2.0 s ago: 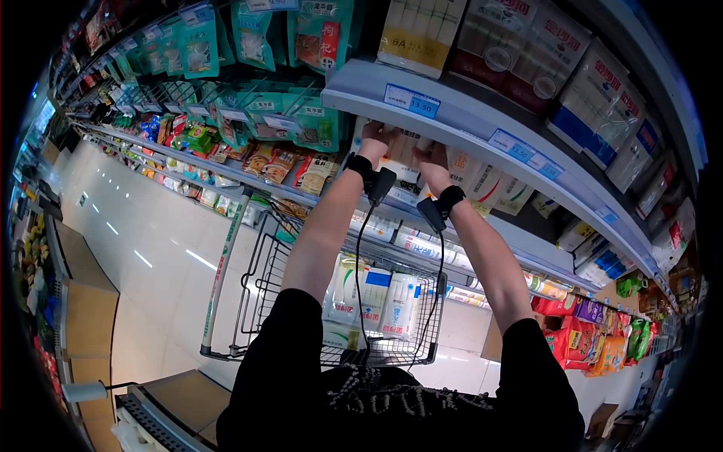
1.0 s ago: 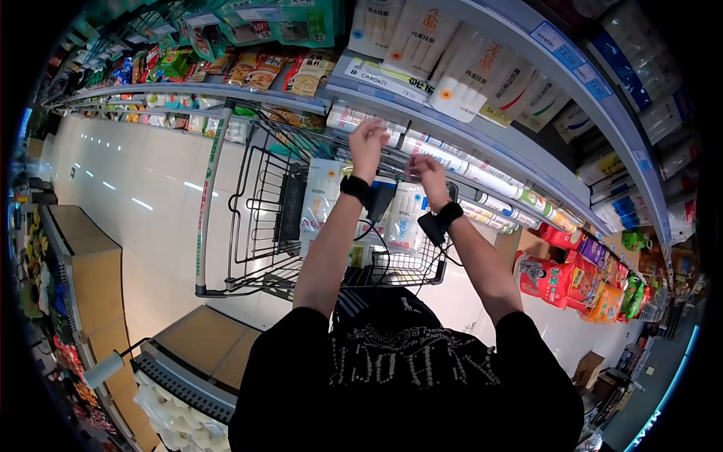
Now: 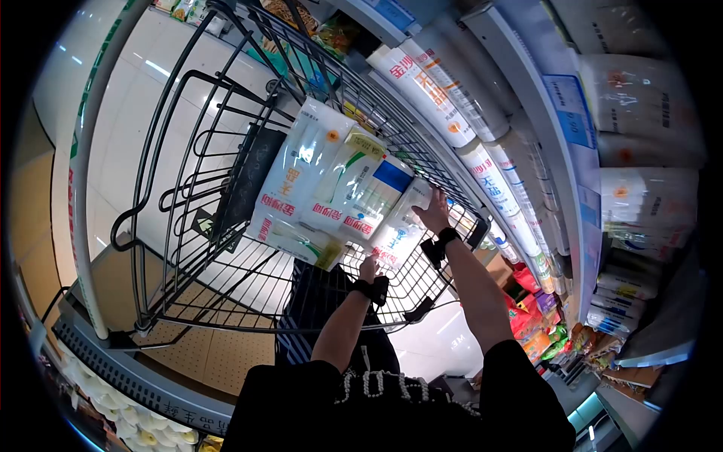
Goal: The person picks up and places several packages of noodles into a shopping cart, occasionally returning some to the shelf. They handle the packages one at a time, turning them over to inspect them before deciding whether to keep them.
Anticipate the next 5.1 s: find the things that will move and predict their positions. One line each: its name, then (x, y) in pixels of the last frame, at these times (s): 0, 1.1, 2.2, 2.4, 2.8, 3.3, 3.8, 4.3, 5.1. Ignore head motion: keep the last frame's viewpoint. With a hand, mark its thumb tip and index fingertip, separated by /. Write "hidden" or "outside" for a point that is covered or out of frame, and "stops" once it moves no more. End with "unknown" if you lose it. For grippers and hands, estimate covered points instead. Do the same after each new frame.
white noodle pack with blue lettering: (402, 227) (446, 302) (451, 438) (450, 439) (454, 425) (447, 423) (489, 367) hidden (633, 28)
left hand: (377, 250)/(376, 251) (446, 265)/(433, 252) outside/(458, 434) outside/(464, 444) outside/(472, 432) outside/(465, 426) (506, 383)/(509, 335) unknown
right hand: (414, 208)/(433, 183) (460, 322)/(461, 304) (450, 415)/(445, 411) (448, 413)/(442, 407) (446, 404)/(442, 398) (443, 401)/(439, 396) (464, 378)/(473, 340) unknown

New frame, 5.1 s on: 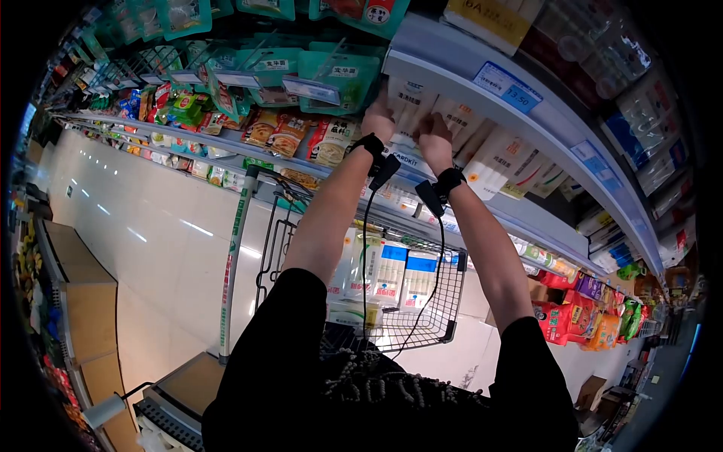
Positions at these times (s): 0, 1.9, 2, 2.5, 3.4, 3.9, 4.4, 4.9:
white noodle pack with orange lettering: (343, 262) (340, 269) (346, 277) (389, 291) (481, 320) (489, 327) (485, 327) (478, 326)
left hand: (387, 113)/(384, 78) (327, 288)/(331, 293) (331, 294)/(333, 298) (357, 280)/(353, 282) (488, 318)/(486, 306) (495, 325)/(505, 312) (481, 316)/(493, 304) (472, 314)/(483, 302)
right hand: (421, 123)/(426, 119) (339, 252)/(349, 237) (350, 260)/(361, 250) (415, 292)/(418, 284) (492, 344)/(478, 332) (489, 345)/(479, 335) unknown

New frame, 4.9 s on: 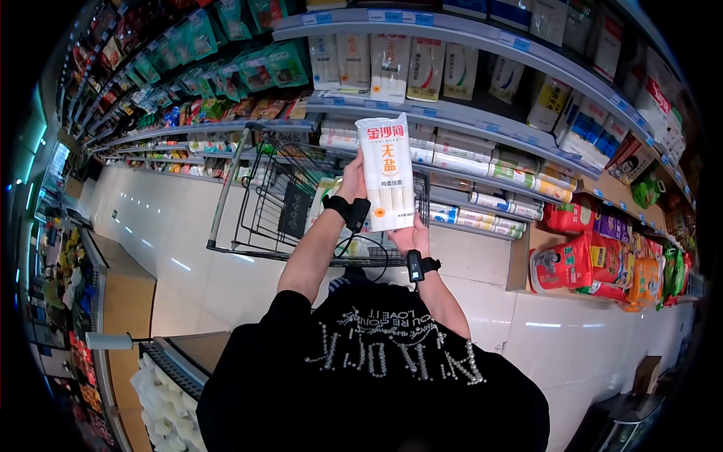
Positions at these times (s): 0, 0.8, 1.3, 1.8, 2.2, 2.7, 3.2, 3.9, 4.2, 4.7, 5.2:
white noodle pack with orange lettering: (386, 173) (364, 159) (330, 75) (351, 68) stops
noodle pack with green swoosh and gold base: (343, 202) (343, 202) (343, 202) (343, 202) (343, 202) (343, 202) (343, 202) (338, 205) (339, 207) (349, 216) (346, 212)
left hand: (360, 146)/(379, 147) (361, 154)/(363, 147) (328, 75)/(323, 66) (336, 69)/(336, 65) (340, 77)/(338, 70) (338, 176)/(339, 177) (357, 228)/(359, 228) (341, 227)/(341, 231) (343, 230)/(343, 234) (354, 249)/(348, 248) (339, 236)/(344, 236)

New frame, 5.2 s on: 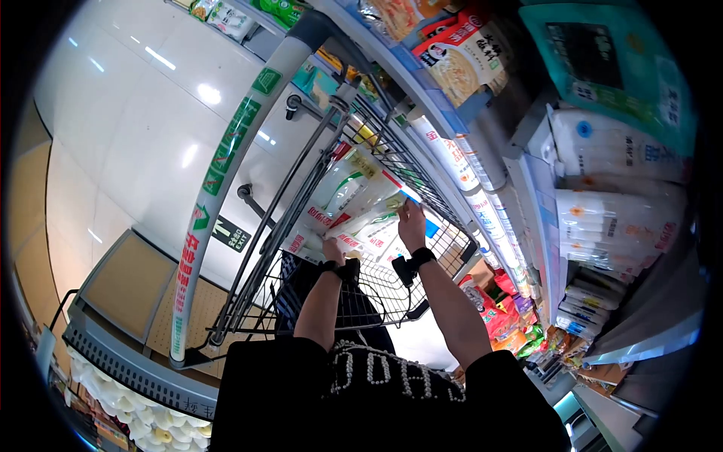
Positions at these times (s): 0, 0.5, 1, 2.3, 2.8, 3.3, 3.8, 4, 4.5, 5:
noodle pack with green swoosh and gold base: (368, 225) (405, 263) (467, 345) (476, 391) (475, 389) (472, 390) (480, 364) (504, 348) (593, 298) (591, 274)
left hand: (335, 232)/(340, 233) (394, 246)/(387, 247) (492, 347)/(484, 336) (488, 402)/(494, 388) (487, 401)/(493, 386) (483, 399)/(489, 385) (499, 356)/(497, 348) (525, 331)/(516, 323) (600, 300)/(603, 289) (583, 278)/(589, 270)
right hand: (403, 208)/(404, 205) (437, 283)/(439, 283) (468, 347)/(466, 336) (466, 383)/(467, 378) (464, 382)/(465, 376) (462, 382)/(463, 377) (475, 366)/(472, 357) (496, 358)/(499, 346) (596, 298)/(597, 292) (595, 272)/(597, 268)

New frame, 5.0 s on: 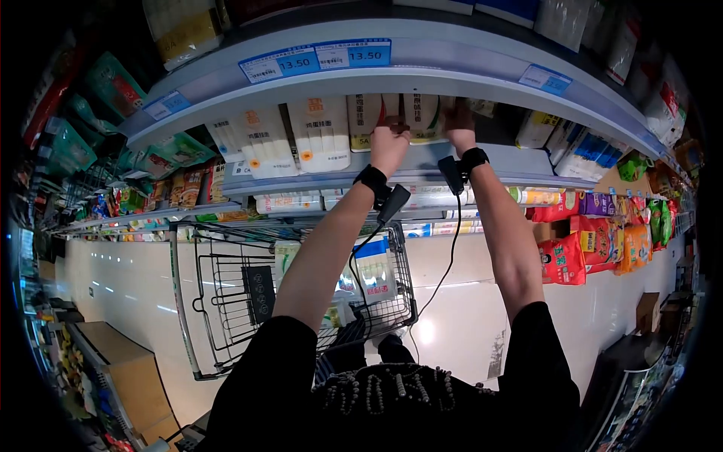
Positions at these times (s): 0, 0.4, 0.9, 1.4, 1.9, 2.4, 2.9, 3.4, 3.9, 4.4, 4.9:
noodle pack with green swoosh and gold base: (423, 115) (428, 98) stops
noodle pack with green swoosh and gold base: (286, 262) (286, 262) (286, 262) (289, 272) (294, 278) (333, 289) (408, 274) (452, 241) (450, 249) (454, 252) (461, 230)
left hand: (404, 132)/(402, 121) (351, 283)/(353, 279) (297, 303)/(303, 301) (284, 295)/(293, 293) (282, 300)/(292, 295) (302, 292)/(308, 292) (374, 251)/(368, 244) (433, 240)/(446, 236) (428, 254)/(445, 249) (427, 256)/(446, 250) (459, 235)/(457, 224)
right hand: (446, 104)/(451, 98) (396, 232)/(393, 214) (359, 287)/(358, 283) (287, 256)/(283, 240) (294, 258)/(301, 255) (356, 287)/(360, 269) (465, 284)/(438, 281) (478, 280)/(460, 268) (480, 273)/(469, 266) (483, 277)/(472, 265) (470, 260)/(467, 235)

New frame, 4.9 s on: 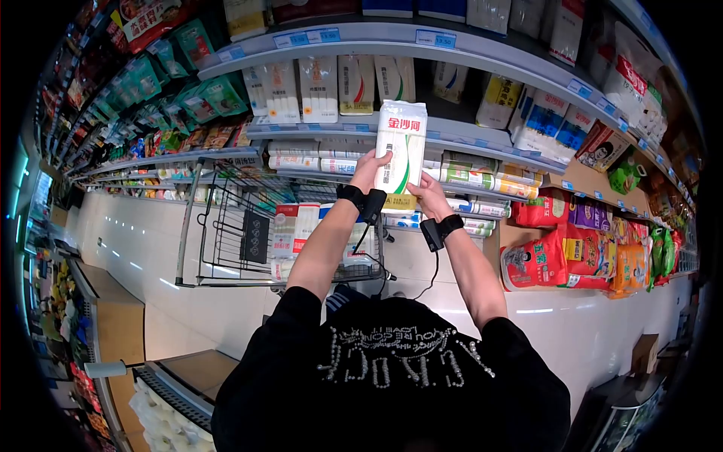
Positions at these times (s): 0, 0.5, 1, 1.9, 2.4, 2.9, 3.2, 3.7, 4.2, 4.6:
noodle pack with green swoosh and gold base: (400, 155) (397, 91) (396, 93) (395, 86) stops
white noodle pack with red ends: (306, 228) (306, 228) (306, 228) (306, 228) (304, 228) (305, 225) (296, 217) (326, 215) (392, 215) (409, 192)
left hand: (391, 150)/(394, 146) (384, 98)/(384, 91) (386, 98)/(383, 91) (296, 246)/(300, 247) (298, 246)/(302, 249) (305, 241)/(308, 248) (300, 227)/(303, 229) (325, 225)/(327, 224) (361, 204)/(363, 199) (376, 128)/(395, 137)
right hand: (408, 181)/(410, 166) (405, 107)/(406, 93) (410, 99)/(415, 90) (352, 242)/(349, 239) (319, 224)/(318, 225) (318, 226)/(318, 225) (330, 223)/(330, 222) (360, 218)/(362, 220) (445, 218)/(436, 213) (417, 235)/(418, 219)

